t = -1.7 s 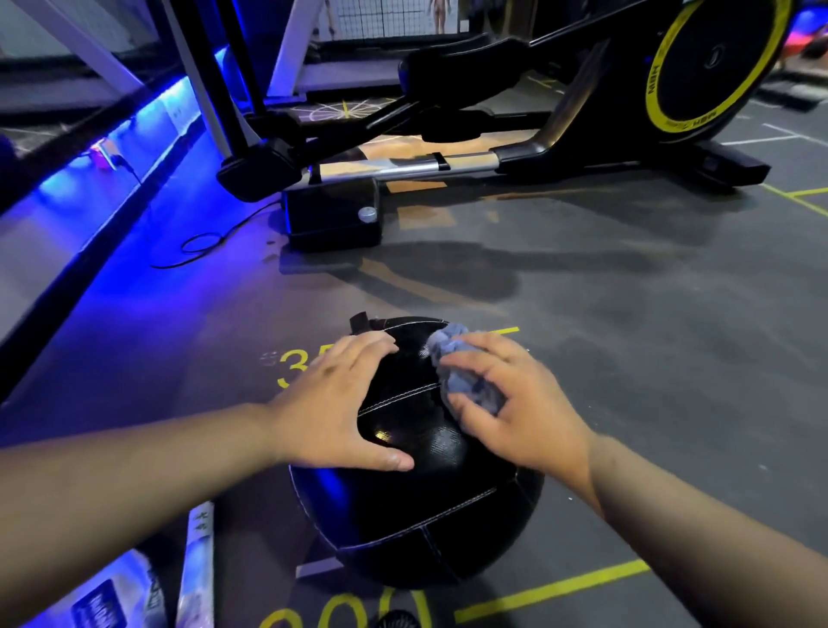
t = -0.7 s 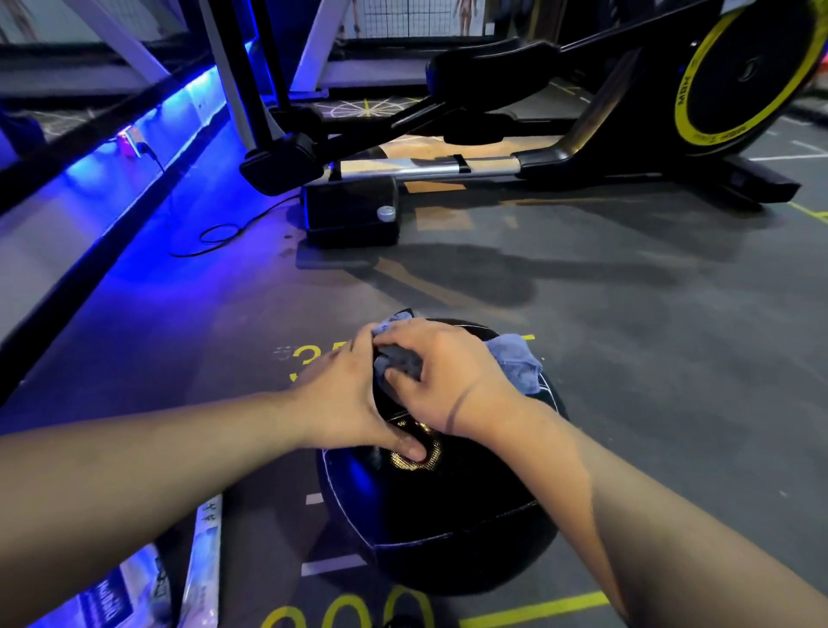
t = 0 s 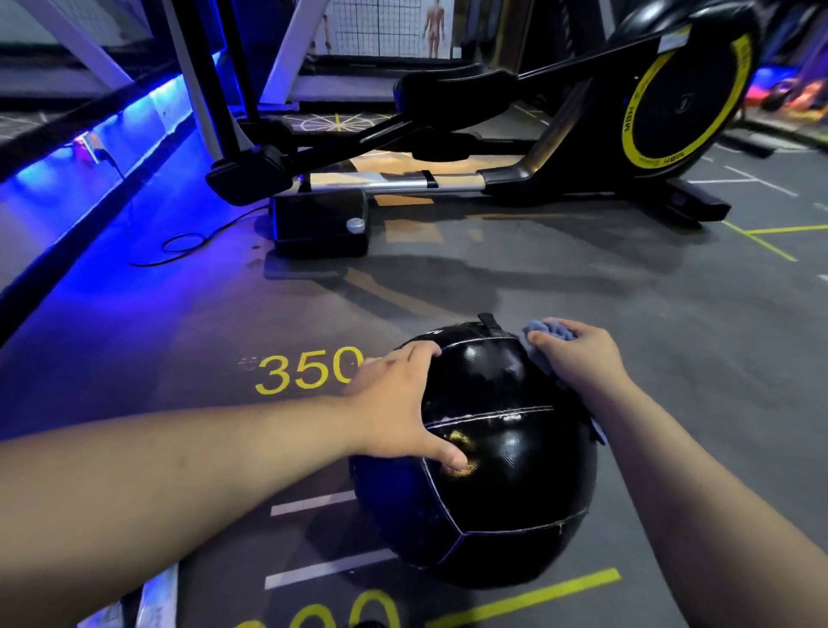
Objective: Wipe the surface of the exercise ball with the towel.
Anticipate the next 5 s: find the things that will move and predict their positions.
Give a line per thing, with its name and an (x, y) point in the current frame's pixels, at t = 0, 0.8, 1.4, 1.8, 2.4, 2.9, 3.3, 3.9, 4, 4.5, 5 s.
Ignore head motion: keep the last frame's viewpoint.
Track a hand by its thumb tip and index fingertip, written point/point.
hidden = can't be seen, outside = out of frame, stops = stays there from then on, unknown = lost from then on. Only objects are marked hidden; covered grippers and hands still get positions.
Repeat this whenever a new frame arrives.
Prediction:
black 3 kg exercise ball: (474, 456) (488, 458) (485, 452) (486, 453) (486, 452) (489, 454) (493, 455) (493, 454) (495, 454) (489, 457) (484, 454)
blue-gray towel: (552, 347) (555, 351) (497, 359) (489, 379) (510, 362) (474, 391) (597, 386) (532, 367) (523, 371) (583, 368) (462, 375)
left hand: (470, 463)/(443, 347) (478, 471)/(462, 355) (430, 465)/(452, 342) (437, 464)/(461, 341) (428, 466)/(455, 348) (431, 474)/(457, 351) (439, 473)/(466, 360) (438, 474)/(465, 355) (441, 475)/(466, 355) (430, 479)/(459, 361) (421, 474)/(449, 354)
right hand: (530, 334)/(527, 323) (541, 343)/(538, 324) (469, 371)/(463, 343) (480, 411)/(461, 388) (517, 391)/(500, 369) (469, 431)/(441, 409) (588, 382)/(581, 359) (522, 368)/(518, 330) (497, 398)/(500, 348) (561, 366)/(562, 363) (452, 412)/(441, 372)

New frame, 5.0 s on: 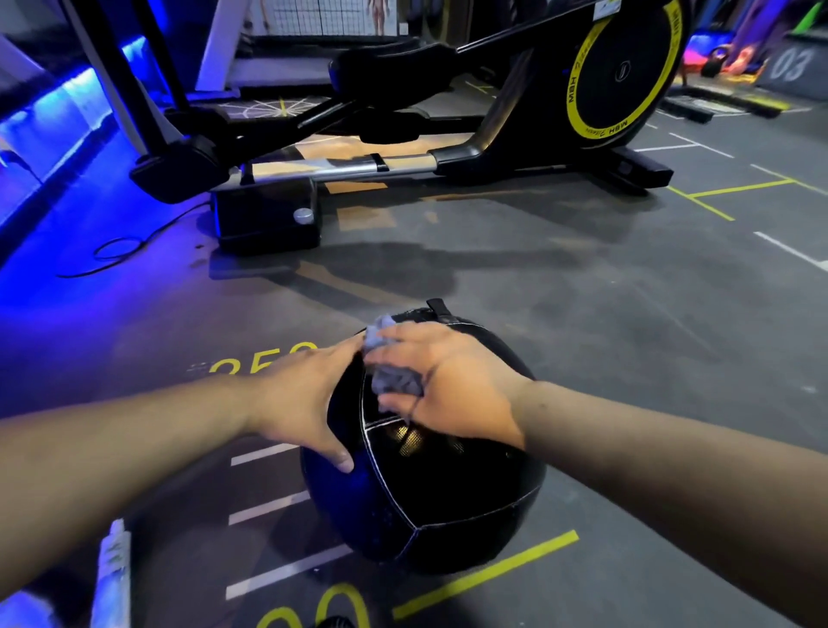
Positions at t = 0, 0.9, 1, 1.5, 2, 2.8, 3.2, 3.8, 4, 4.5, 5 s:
black 3 kg exercise ball: (423, 440) (368, 445) (357, 445) (358, 444) (333, 493) (373, 477) (446, 456) (376, 464) (378, 466) (380, 464) (370, 461)
blue-gray towel: (393, 363) (395, 334) (385, 335) (459, 352) (430, 419) (488, 386) (564, 353) (449, 369) (357, 380) (487, 359) (427, 361)
left hand: (358, 468)/(383, 341) (355, 451)/(343, 355) (329, 451)/(323, 356) (234, 451)/(244, 392) (288, 349)/(241, 378) (345, 339)/(341, 352) (432, 333)/(418, 355) (302, 363)/(293, 387) (311, 364)/(306, 390) (310, 374)/(293, 394) (280, 380)/(263, 398)
right hand: (384, 402)/(371, 361) (373, 358)/(376, 321) (364, 359)/(364, 320) (436, 343)/(441, 331) (405, 447)/(405, 404) (465, 390)/(469, 365) (545, 332)/(553, 314) (427, 366)/(433, 342) (346, 430)/(334, 386) (456, 353)/(459, 347) (408, 381)/(408, 354)

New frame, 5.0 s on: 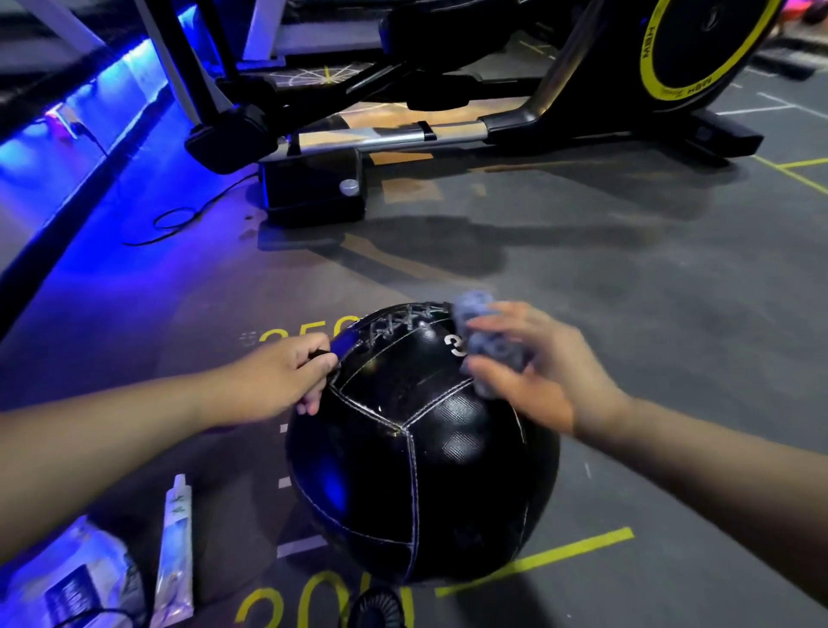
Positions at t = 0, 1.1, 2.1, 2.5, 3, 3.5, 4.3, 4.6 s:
black 3 kg exercise ball: (423, 443) (431, 437) (421, 422) (414, 423) (421, 386) (412, 380) (403, 391) (406, 397)
blue-gray towel: (489, 343) (379, 387) (521, 347) (394, 417) (432, 311) (403, 447) (391, 414) (494, 315)
left hand: (333, 355)/(317, 372) (351, 334)/(351, 355) (334, 323)/(331, 344) (325, 322)/(315, 346) (407, 399)/(386, 278) (378, 406)/(382, 272) (345, 441)/(352, 307) (344, 450)/(355, 313)
right hand: (468, 364)/(468, 335) (399, 438)/(364, 389) (509, 372)/(507, 338) (428, 462)/(380, 432) (430, 344)/(429, 280) (448, 441)/(413, 428) (436, 429)/(399, 399) (486, 322)/(487, 303)

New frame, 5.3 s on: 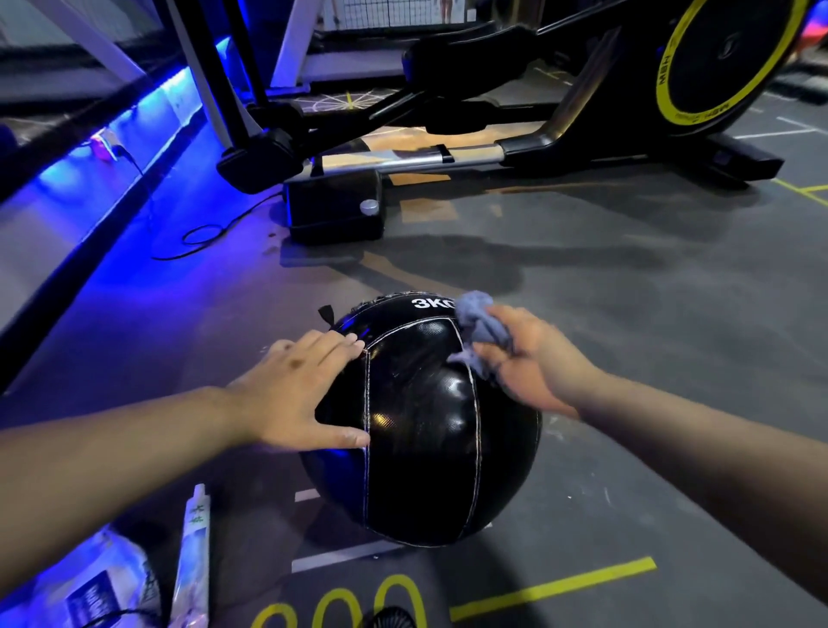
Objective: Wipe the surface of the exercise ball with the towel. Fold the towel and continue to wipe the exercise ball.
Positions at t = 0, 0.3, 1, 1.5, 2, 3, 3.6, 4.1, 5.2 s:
black 3 kg exercise ball: (419, 420) (401, 426) (365, 447) (395, 471) stops
blue-gray towel: (481, 333) (476, 349) (419, 365) (408, 355) (473, 340) (399, 346) (411, 333) (447, 286) (425, 388)
left hand: (369, 439)/(360, 342) (341, 404)/(324, 365) (345, 370)/(347, 333) (390, 404)/(382, 361) (426, 379)/(401, 356) (331, 326)/(340, 290) (359, 315)/(349, 311) (349, 149)/(330, 152) (349, 394)/(358, 355)
right hand: (479, 349)/(478, 328) (478, 377)/(474, 350) (426, 380)/(421, 345) (400, 358)/(386, 326) (481, 317)/(467, 302) (459, 350)/(466, 345) (469, 289)/(477, 294) (534, 65)/(540, 65) (494, 369)/(476, 347)

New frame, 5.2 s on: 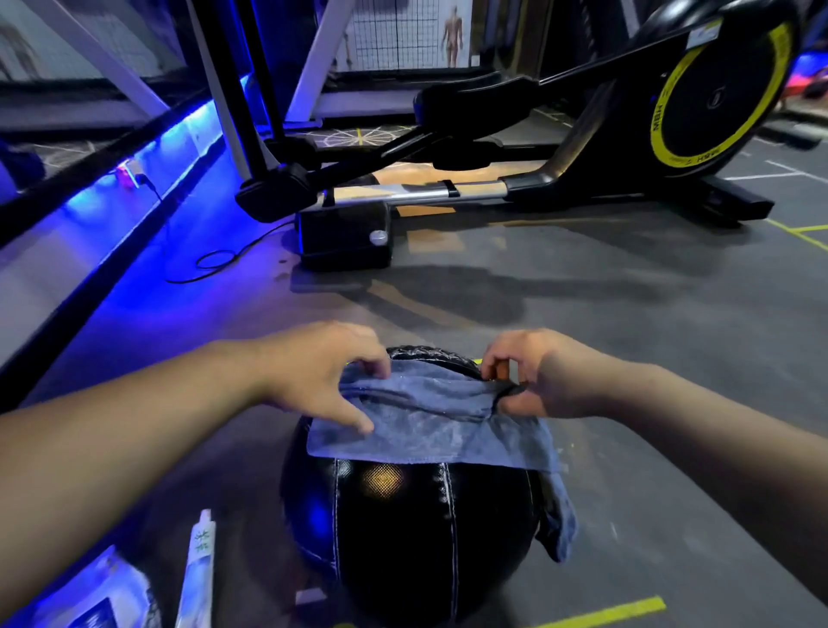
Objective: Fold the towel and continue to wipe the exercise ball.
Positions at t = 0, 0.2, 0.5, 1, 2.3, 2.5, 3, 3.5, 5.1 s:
blue-gray towel: (440, 417) (437, 419) (412, 400) (394, 372) (394, 353) (437, 310) (457, 287) (468, 331) (364, 275)
left hand: (369, 421)/(377, 384) (363, 388)/(363, 371) (343, 318)/(345, 303) (305, 250)/(323, 244) (244, 270)/(239, 261) (236, 220)/(234, 211) (200, 195)/(185, 194) (221, 203)/(205, 212) (311, 54)/(342, 26)
right hand: (505, 400)/(488, 379) (514, 392)/(502, 375) (511, 400)/(496, 367) (497, 377)/(510, 364) (566, 342)/(584, 335) (661, 215)/(666, 220) (735, 180)/(756, 190) (745, 209)/(727, 227) (451, 394)/(447, 385)

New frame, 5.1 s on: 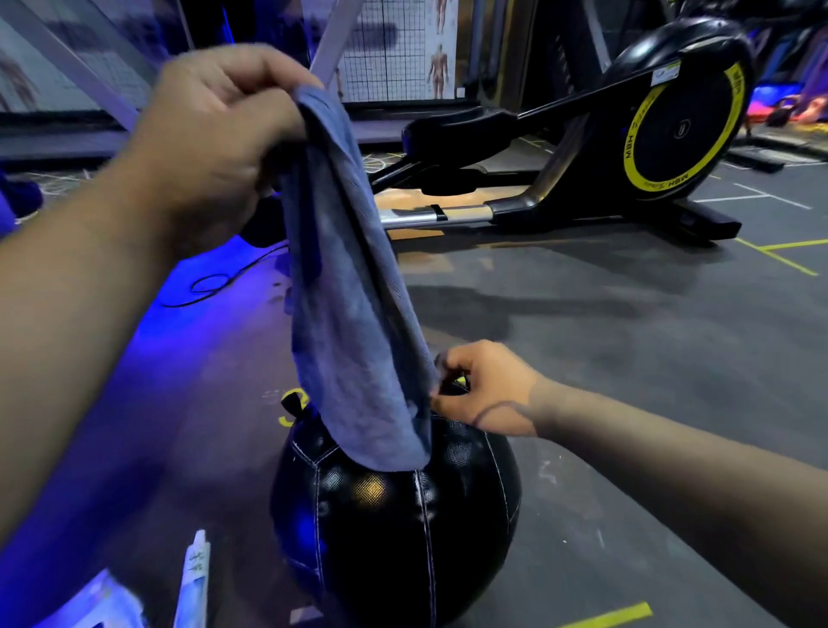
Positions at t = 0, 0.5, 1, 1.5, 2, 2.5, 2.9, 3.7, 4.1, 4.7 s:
blue-gray towel: (356, 298) (319, 287) (341, 300) (362, 307) (383, 282) (403, 441) (403, 419) (409, 417) (387, 390) (399, 370)
left hand: (312, 123)/(338, 102) (301, 103)/(318, 95) (324, 142)/(352, 132) (249, 157)/(273, 148) (238, 235)/(266, 226) (249, 432)/(264, 432) (338, 372)/(342, 354) (340, 407)/(328, 412) (368, 352)/(385, 369) (412, 369)/(425, 353)
right hand: (436, 404)/(433, 397) (356, 403)/(379, 375) (380, 412)/(388, 395) (501, 292)/(513, 296) (545, 270)/(555, 265) (560, 443)/(561, 430) (498, 401)/(498, 393) (484, 410)/(489, 409) (411, 327)/(409, 341) (402, 397)/(414, 337)

